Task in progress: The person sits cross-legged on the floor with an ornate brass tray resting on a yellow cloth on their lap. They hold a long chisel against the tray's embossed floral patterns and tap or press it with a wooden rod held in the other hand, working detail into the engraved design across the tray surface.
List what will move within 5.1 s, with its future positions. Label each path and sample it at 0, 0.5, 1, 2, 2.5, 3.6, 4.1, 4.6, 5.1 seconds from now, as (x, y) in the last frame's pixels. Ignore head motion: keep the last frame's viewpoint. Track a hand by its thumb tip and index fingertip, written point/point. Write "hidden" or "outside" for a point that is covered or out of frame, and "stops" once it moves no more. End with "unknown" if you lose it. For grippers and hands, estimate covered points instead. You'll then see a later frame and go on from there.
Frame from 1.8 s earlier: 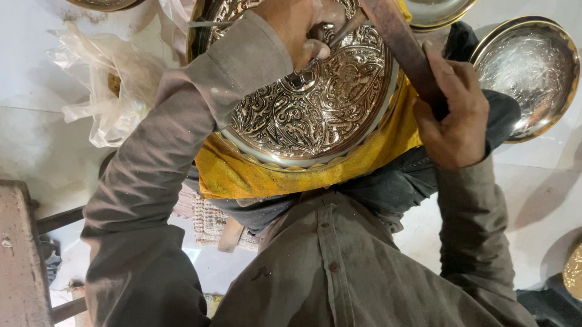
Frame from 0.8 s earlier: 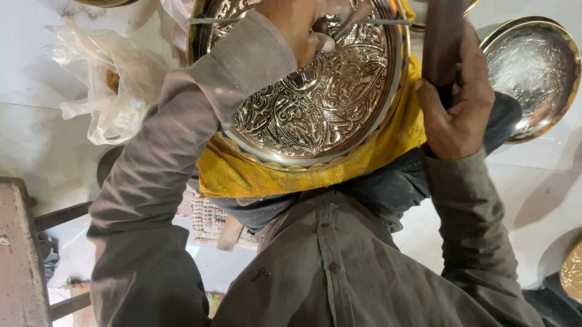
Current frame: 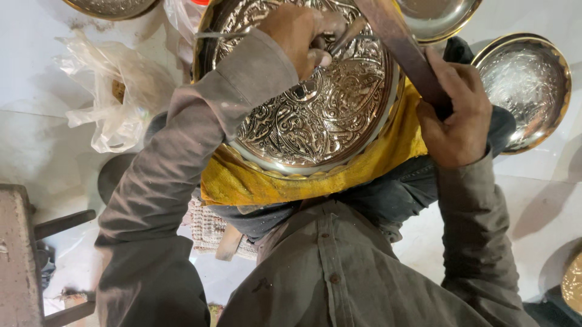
flat wooden rod: (406, 51) (404, 56) (435, 51) (404, 46) (426, 46) (424, 40) (429, 40) (429, 42) (410, 35)
left hand: (330, 59)/(344, 35) (329, 59)/(339, 37) (332, 56)/(346, 31) (326, 56)/(340, 26) (328, 55)/(337, 28) (325, 50)/(334, 17) (325, 53)/(325, 33) (328, 54)/(331, 22) (328, 51)/(335, 18)
right hand: (418, 104)/(426, 57) (419, 111)/(425, 65) (429, 92)/(461, 36) (418, 91)/(419, 42) (421, 87)/(446, 35) (423, 76)/(433, 26) (424, 71)/(434, 20) (426, 75)/(441, 20) (410, 68)/(421, 16)

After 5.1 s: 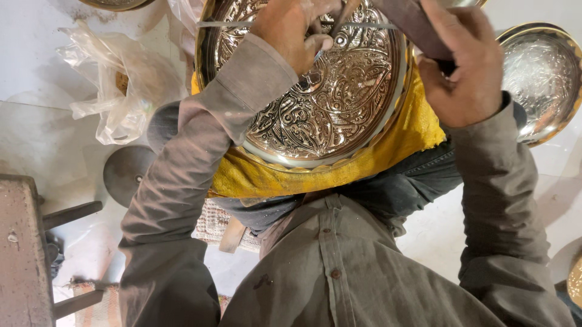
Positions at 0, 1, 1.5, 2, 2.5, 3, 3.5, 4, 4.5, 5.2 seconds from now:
small chisel: (336, 27) (334, 29) (331, 28) (330, 26) (330, 26) (327, 25) (325, 26) (325, 23) stops
flat wooden rod: (419, 25) (425, 24) (449, 26) (428, 18) (437, 18) (434, 21) (435, 18) (430, 14) (423, 13) (412, 17)
left hand: (333, 42)/(341, 7) (329, 43)/(326, 22) (330, 38)/(336, 6) (329, 35)/(334, 5) (328, 39)/(334, 2) (327, 36)/(327, 13) (325, 33)/(320, 22) (325, 33)/(313, 26) (320, 35)/(321, 7) (316, 36)/(307, 28)
right hand: (418, 59)/(431, 5) (426, 54)/(433, 3) (435, 52)/(448, 9) (427, 46)/(429, 1) (433, 46)/(434, 0) (443, 52)/(439, 1) (429, 42)/(432, 11) (435, 32)/(425, 7) (430, 32)/(434, 9) (431, 43)/outside

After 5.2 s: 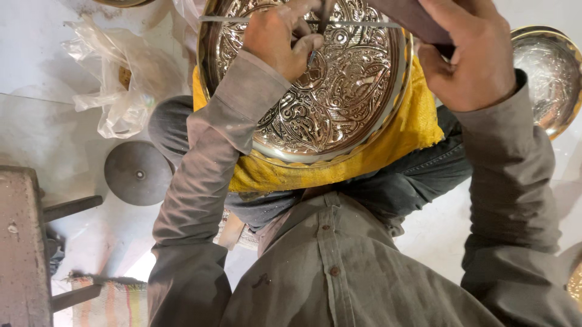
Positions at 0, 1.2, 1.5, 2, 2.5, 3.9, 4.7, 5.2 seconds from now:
engraved brass tray: (307, 71) (307, 71) (307, 71) (306, 62) (306, 52) (305, 59) (306, 63) (306, 65)
small chisel: (323, 24) (231, 6) (160, 18) (192, 26) (202, 35) (188, 30) (186, 27) (233, 32)
flat wooden rod: (413, 18) (438, 40) (449, 46) (416, 35) (422, 14) (426, 17) outside outside
left hand: (318, 37)/(310, 29) outside outside (207, 16)/(192, 18) (210, 38)/(200, 28) (203, 34)/(192, 36) (211, 27)/(184, 22) unknown
right hand: (432, 45)/outside (431, 76)/(456, 22) (415, 109)/(428, 102) (396, 92)/(417, 84) (408, 55)/(429, 40) (409, 50)/(433, 30) (410, 4)/outside outside

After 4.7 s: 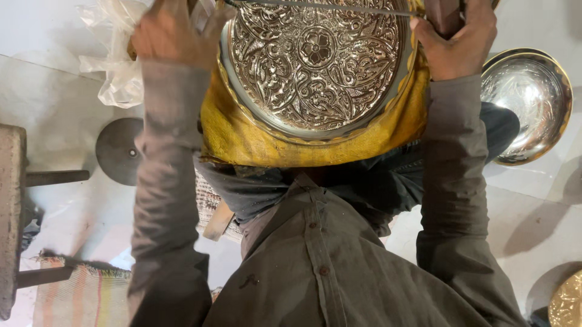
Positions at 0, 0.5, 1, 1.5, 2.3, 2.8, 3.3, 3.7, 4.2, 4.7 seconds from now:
small chisel: (200, 13) (245, 22) (293, 32) (347, 44) (359, 75) (358, 70) (356, 72) (357, 70) stops
flat wooden rod: (444, 15) (442, 11) (457, 30) (482, 67) (434, 92) (419, 95) (424, 99) (408, 91) (414, 94) (425, 94)
right hand: (413, 18)/outside (408, 3)/outside (437, 37)/(455, 37) (445, 125)/(468, 100) (415, 155)/(445, 118) (408, 157)/(440, 118) (405, 158)/(439, 116) (400, 159)/(430, 118) (405, 162)/(431, 113) (407, 159)/(435, 109)

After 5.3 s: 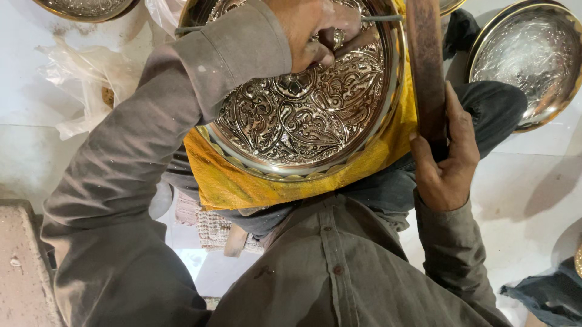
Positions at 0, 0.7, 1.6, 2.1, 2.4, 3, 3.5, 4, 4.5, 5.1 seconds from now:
small chisel: (344, 50) (344, 48) (342, 45) (332, 24) (333, 33) stops
flat wooden rod: (427, 73) (409, 66) (425, 65) (467, 58) (450, 59) (436, 53) (427, 54) (410, 49) (414, 50) (445, 47)
left hand: (331, 55)/(350, 22) (330, 57)/(343, 32) (331, 59)/(337, 32) (328, 39)/(328, 18) (327, 52)/(327, 22) (328, 50)/(333, 18) (328, 50)/(336, 20) (332, 50)/(332, 24) (331, 50)/(332, 16) (328, 51)/(327, 17)
right hand: (418, 139)/(447, 94) (418, 135)/(438, 81) (425, 128)/(457, 72) (434, 124)/(473, 80) (427, 123)/(461, 77) (429, 107)/(457, 55) (422, 102)/(450, 45) (425, 106)/(442, 54) (424, 104)/(438, 50) (426, 92)/(454, 40)

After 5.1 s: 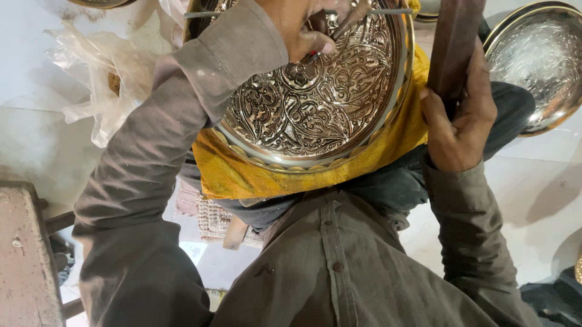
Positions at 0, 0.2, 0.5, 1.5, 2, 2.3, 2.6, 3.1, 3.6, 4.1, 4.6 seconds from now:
flat wooden rod: (454, 47) (441, 49) (451, 47) (450, 40) (444, 40) (453, 42) (455, 35) (455, 30) (444, 33) (436, 32) (457, 29)
left hand: (336, 47)/(336, 12) (335, 44)/(326, 17) (337, 42)/(328, 14) (336, 41)/(326, 17) (337, 40)/(333, 17) (341, 37)/(330, 20) (341, 36)/(328, 22) (340, 34)/(324, 21) (340, 33)/(322, 14) (338, 34)/(322, 17) (343, 29)/(328, 17)
right hand: (432, 92)/(464, 40) (431, 97)/(459, 45) (428, 85)/(465, 34) (433, 83)/(457, 32) (432, 85)/(451, 35) (435, 78)/(469, 24) (435, 72)/(466, 16) (438, 67)/(457, 5) (436, 66)/(458, 5) (439, 67)/(457, 6) (439, 54)/outside

